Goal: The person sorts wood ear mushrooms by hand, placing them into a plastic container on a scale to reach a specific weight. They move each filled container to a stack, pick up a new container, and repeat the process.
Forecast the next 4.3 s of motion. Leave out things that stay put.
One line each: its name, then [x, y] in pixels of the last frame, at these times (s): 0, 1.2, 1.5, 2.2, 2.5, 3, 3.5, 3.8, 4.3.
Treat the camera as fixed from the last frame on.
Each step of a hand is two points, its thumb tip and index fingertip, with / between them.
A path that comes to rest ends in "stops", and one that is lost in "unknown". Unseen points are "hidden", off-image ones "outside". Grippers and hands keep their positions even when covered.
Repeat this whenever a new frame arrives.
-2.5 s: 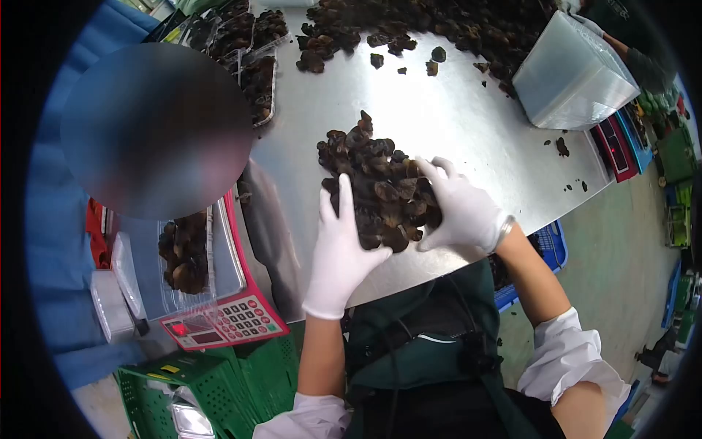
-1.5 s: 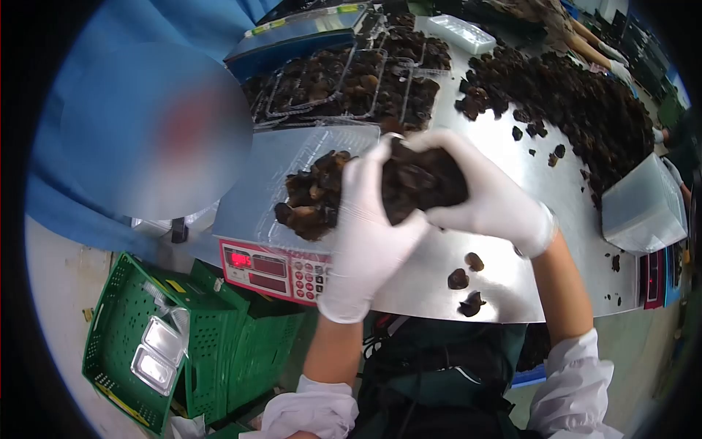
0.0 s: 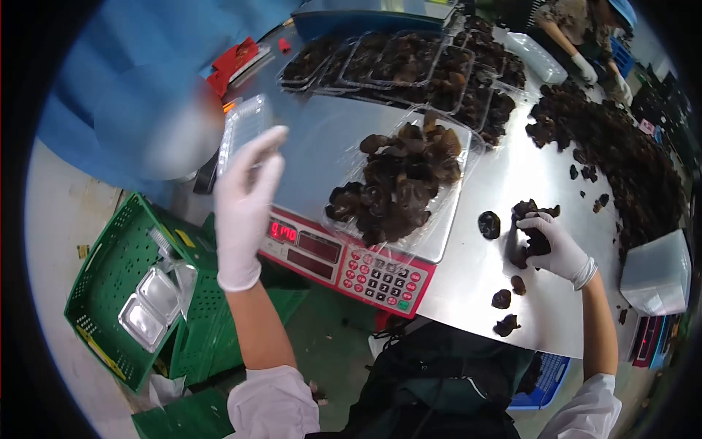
clear plastic container: [400, 181] [400, 181] [400, 181] [400, 181] [400, 181] [400, 181] [400, 181] [417, 181] [434, 106]
bunch of wood ear mushrooms: [397, 184] [423, 168] [422, 160] [407, 176] [408, 180] [402, 180] [402, 180] [416, 180] [435, 103]
left hand: [277, 159]/[278, 133] [412, 190]/[420, 152] [426, 223]/[446, 170] [342, 216]/[349, 197] [347, 224]/[356, 202] [249, 174]/[258, 156] [324, 146]/[331, 136] [370, 178]/[371, 176] [392, 102]/[392, 103]
right hand: [532, 262]/[521, 228] [458, 169]/[459, 135] [437, 136]/[443, 129] [415, 220]/[426, 203] [436, 169]/[437, 155] [501, 176]/[487, 167] [469, 218]/[472, 222] [458, 213]/[454, 227] [477, 111]/[481, 124]

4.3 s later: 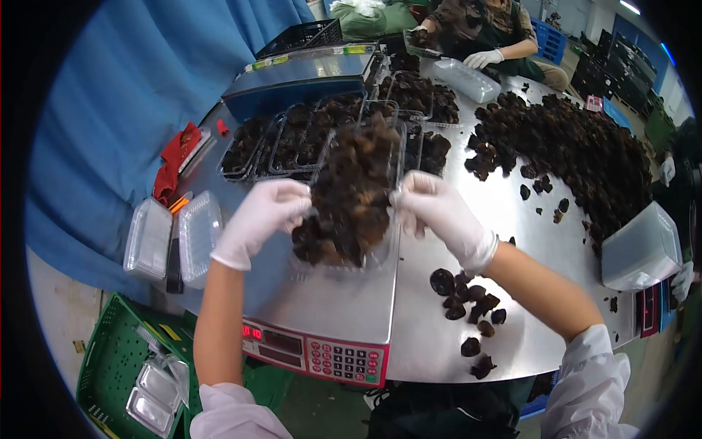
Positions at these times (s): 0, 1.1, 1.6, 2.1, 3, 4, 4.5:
clear plastic container: [351, 195] hidden [323, 124] stops
clear plastic container: hidden [202, 236] [203, 229] [188, 193] [327, 267] stops
small bunch of wood ear mushrooms: [469, 296] [469, 296] [469, 296] [469, 296] [482, 281] [472, 275] [296, 225]
left hand: [309, 204]/[312, 201] [195, 202]/[193, 196] [205, 226]/[207, 219] [182, 208]/[179, 214] [472, 341]/[481, 325] [473, 297]/[473, 258] [305, 254]/[291, 209]
right hand: [391, 194]/[399, 206] [543, 266]/[534, 275] [577, 347]/[563, 347] [572, 352]/[561, 353] [516, 269]/[526, 238] [482, 291]/[475, 264] [329, 250]/[297, 214]

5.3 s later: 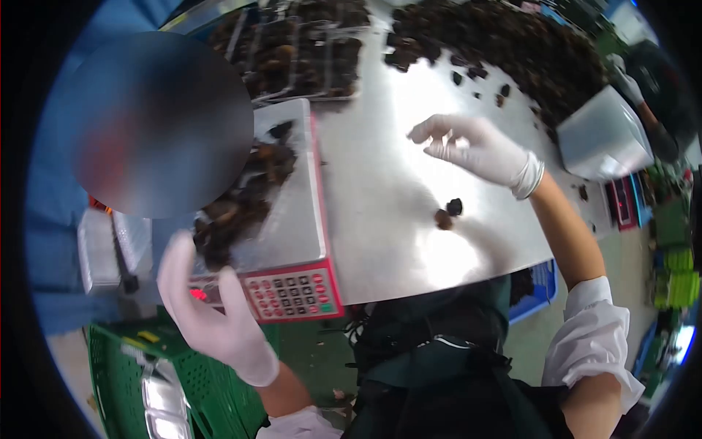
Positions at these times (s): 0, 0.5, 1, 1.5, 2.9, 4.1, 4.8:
bunch of wood ear mushrooms: hidden hidden hidden hidden [444, 57] [488, 152] [489, 155]
left hand: [226, 274]/[184, 240] [436, 255]/[401, 214] [467, 260]/[466, 248] [438, 239]/[443, 228] [446, 232]/[453, 222] [459, 237]/[456, 218] [441, 169]/[444, 153]
right hand: [425, 155]/[413, 138] [436, 191]/[434, 188] [295, 107]/[280, 103] [566, 244]/[580, 237] [434, 50]/[432, 42] [478, 169]/[488, 135] [539, 157]/[554, 137]

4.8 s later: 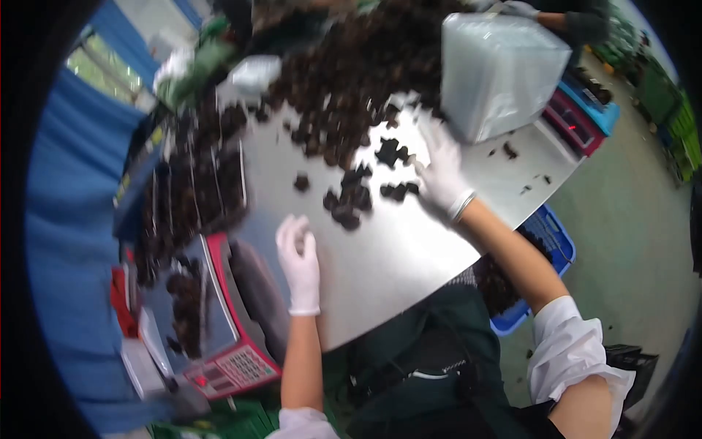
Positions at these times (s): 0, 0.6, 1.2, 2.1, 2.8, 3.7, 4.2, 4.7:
bunch of wood ear mushrooms: [353, 195] [337, 231] [335, 245] [345, 242] [352, 241] [328, 248] [339, 244] [339, 244]
left hand: [308, 237]/[305, 222] [317, 233]/[309, 212] [298, 240]/[300, 219] [321, 251]/[311, 254] [519, 316]/[528, 287] [306, 237]/[303, 222] [296, 235]/[292, 223] unknown
right hand: [413, 158]/[421, 125] [363, 273]/[347, 260] [383, 187]/[373, 174] [393, 230]/[379, 210] [366, 264]/[367, 244] [343, 244]/[326, 220] [357, 189]/[343, 175] [342, 127]/[344, 98]

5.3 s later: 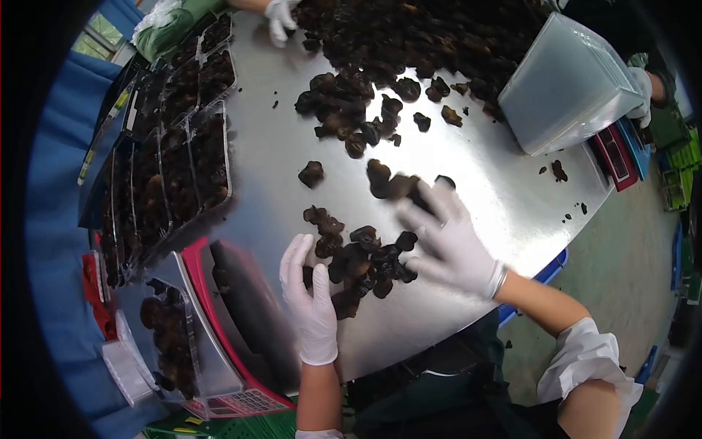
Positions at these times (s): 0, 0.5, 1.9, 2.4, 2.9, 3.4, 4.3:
bunch of wood ear mushrooms: [367, 258] [355, 260] [360, 247] [355, 255] [349, 262] [355, 253] [346, 271]
left hand: [323, 264]/[310, 239] [311, 265]/[301, 240] [257, 234]/[235, 217] [244, 241]/[235, 222] [248, 254]/[260, 241] [319, 302]/[272, 269] [342, 294]/[315, 248]
right hand: [411, 259]/[400, 210] [360, 271]/[345, 234] [315, 178]/[301, 152] [357, 179]/[346, 159] [381, 250]/[361, 224] [451, 303]/[451, 232] [366, 295]/[329, 254]

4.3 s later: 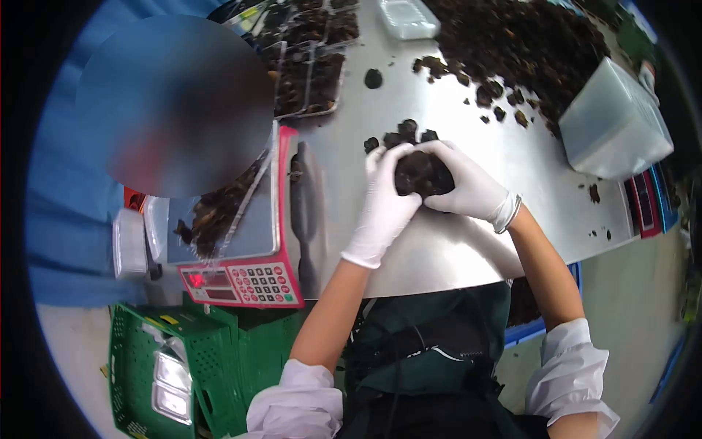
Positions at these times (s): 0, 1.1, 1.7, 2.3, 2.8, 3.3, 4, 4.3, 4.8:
bunch of wood ear mushrooms: [421, 176] [192, 198] [186, 200] [213, 207] [225, 200] stops
left hand: [409, 195]/[407, 148] [186, 216]/[175, 183] [163, 244]/[148, 201] [183, 211]/[184, 188] [162, 217]/[149, 195] [369, 270]/[360, 241] [369, 290]/[366, 272] [144, 261]/[142, 256] [168, 210]/[174, 217]
right hand: [431, 198]/[417, 153] [220, 193]/[189, 181] [215, 143]/[212, 132] [217, 201]/[202, 167] [271, 184]/[260, 158] [389, 197]/[367, 185] [171, 192]/[175, 188] [202, 188]/[199, 178] [366, 189]/[367, 174]

